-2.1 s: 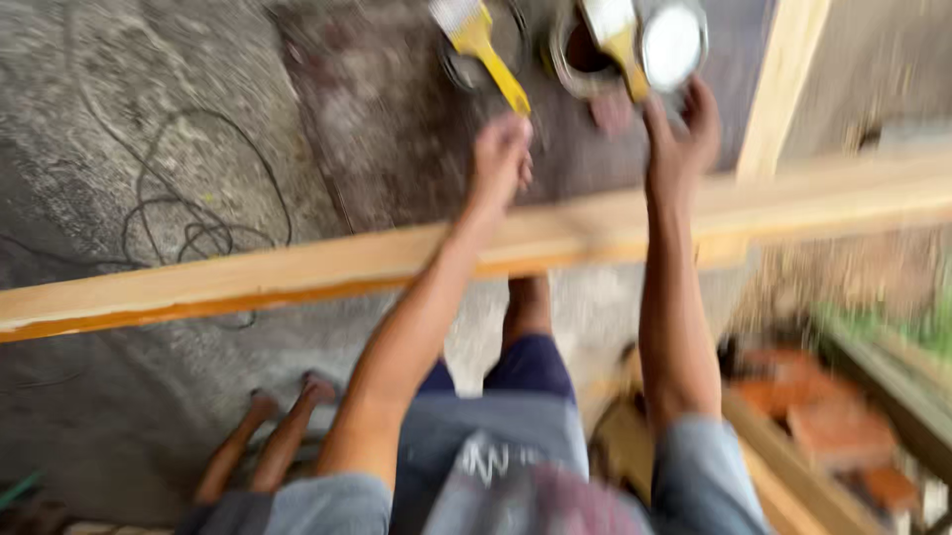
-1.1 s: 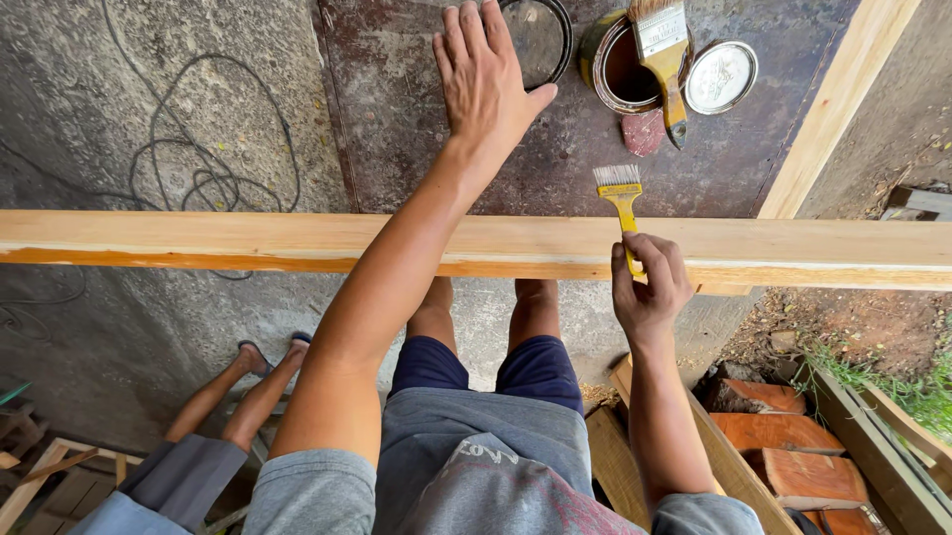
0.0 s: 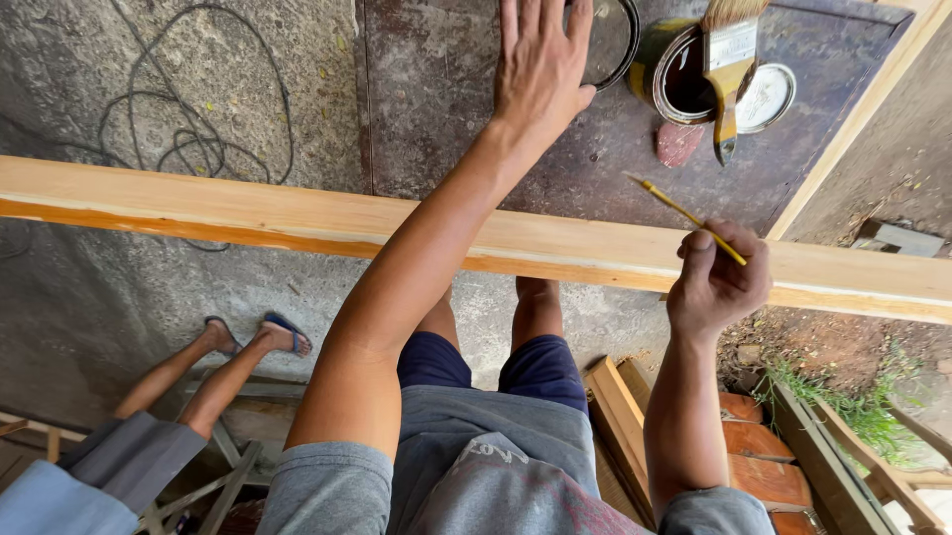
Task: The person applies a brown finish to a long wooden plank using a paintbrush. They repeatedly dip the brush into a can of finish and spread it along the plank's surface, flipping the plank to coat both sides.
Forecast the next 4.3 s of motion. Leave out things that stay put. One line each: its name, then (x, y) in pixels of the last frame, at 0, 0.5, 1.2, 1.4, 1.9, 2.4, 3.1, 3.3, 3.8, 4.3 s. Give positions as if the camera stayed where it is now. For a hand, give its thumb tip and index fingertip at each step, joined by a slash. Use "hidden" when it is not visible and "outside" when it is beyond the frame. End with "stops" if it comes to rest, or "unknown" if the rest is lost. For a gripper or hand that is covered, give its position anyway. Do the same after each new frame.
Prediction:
small yellow-handled paintbrush: (683, 214) (668, 210) (703, 136) (644, 88) (659, 47) (665, 37) (713, 3) outside outside outside
round dark-rimmed metal can lid: (599, 39) (615, 24) (475, 49) (433, 57) stops
right hand: (706, 227)/(714, 224) (693, 230)/(700, 226) (754, 166)/(745, 149) (686, 95)/(675, 84) (674, 50)/(660, 41) (661, 32)/(648, 46) outside (712, 3)/outside (699, 18)/(678, 17) outside

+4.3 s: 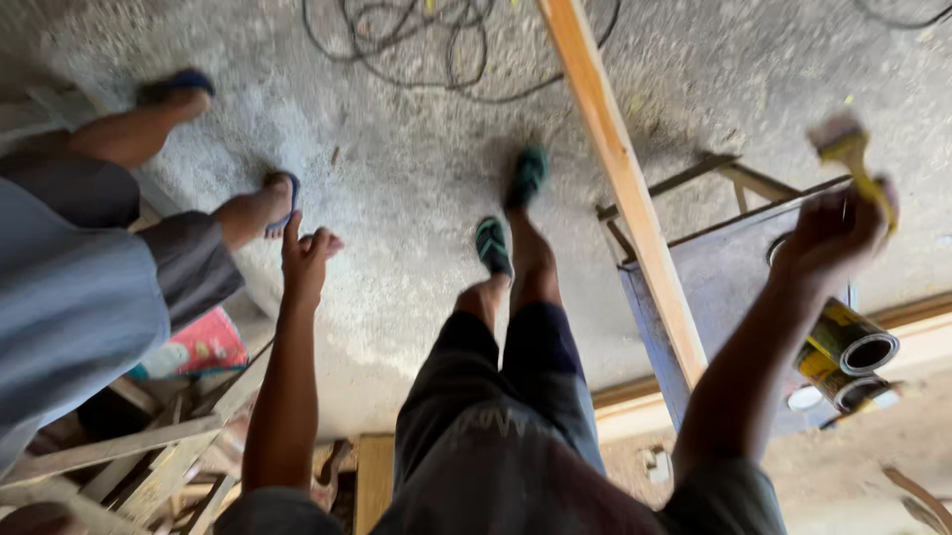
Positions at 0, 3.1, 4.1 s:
small yellow-handled paintbrush: (854, 160) hidden (622, 79)
left hand: (326, 244)/(303, 223) (452, 184)/(447, 168) (514, 144)/(511, 119)
right hand: (875, 208)/(877, 196) outside (656, 68)/(640, 80)

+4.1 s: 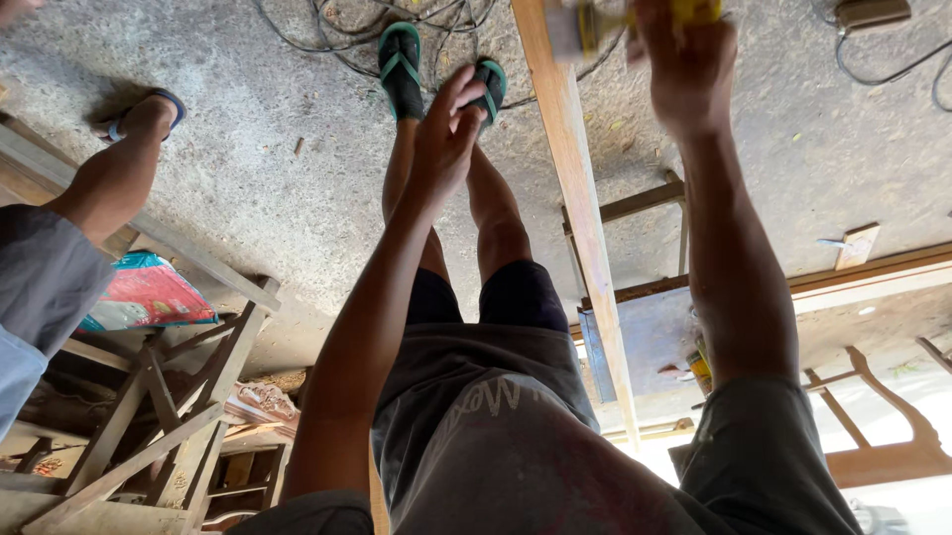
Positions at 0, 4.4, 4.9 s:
left hand: (475, 108)/(466, 70) (415, 102)/(417, 72) (418, 105)/(415, 75)

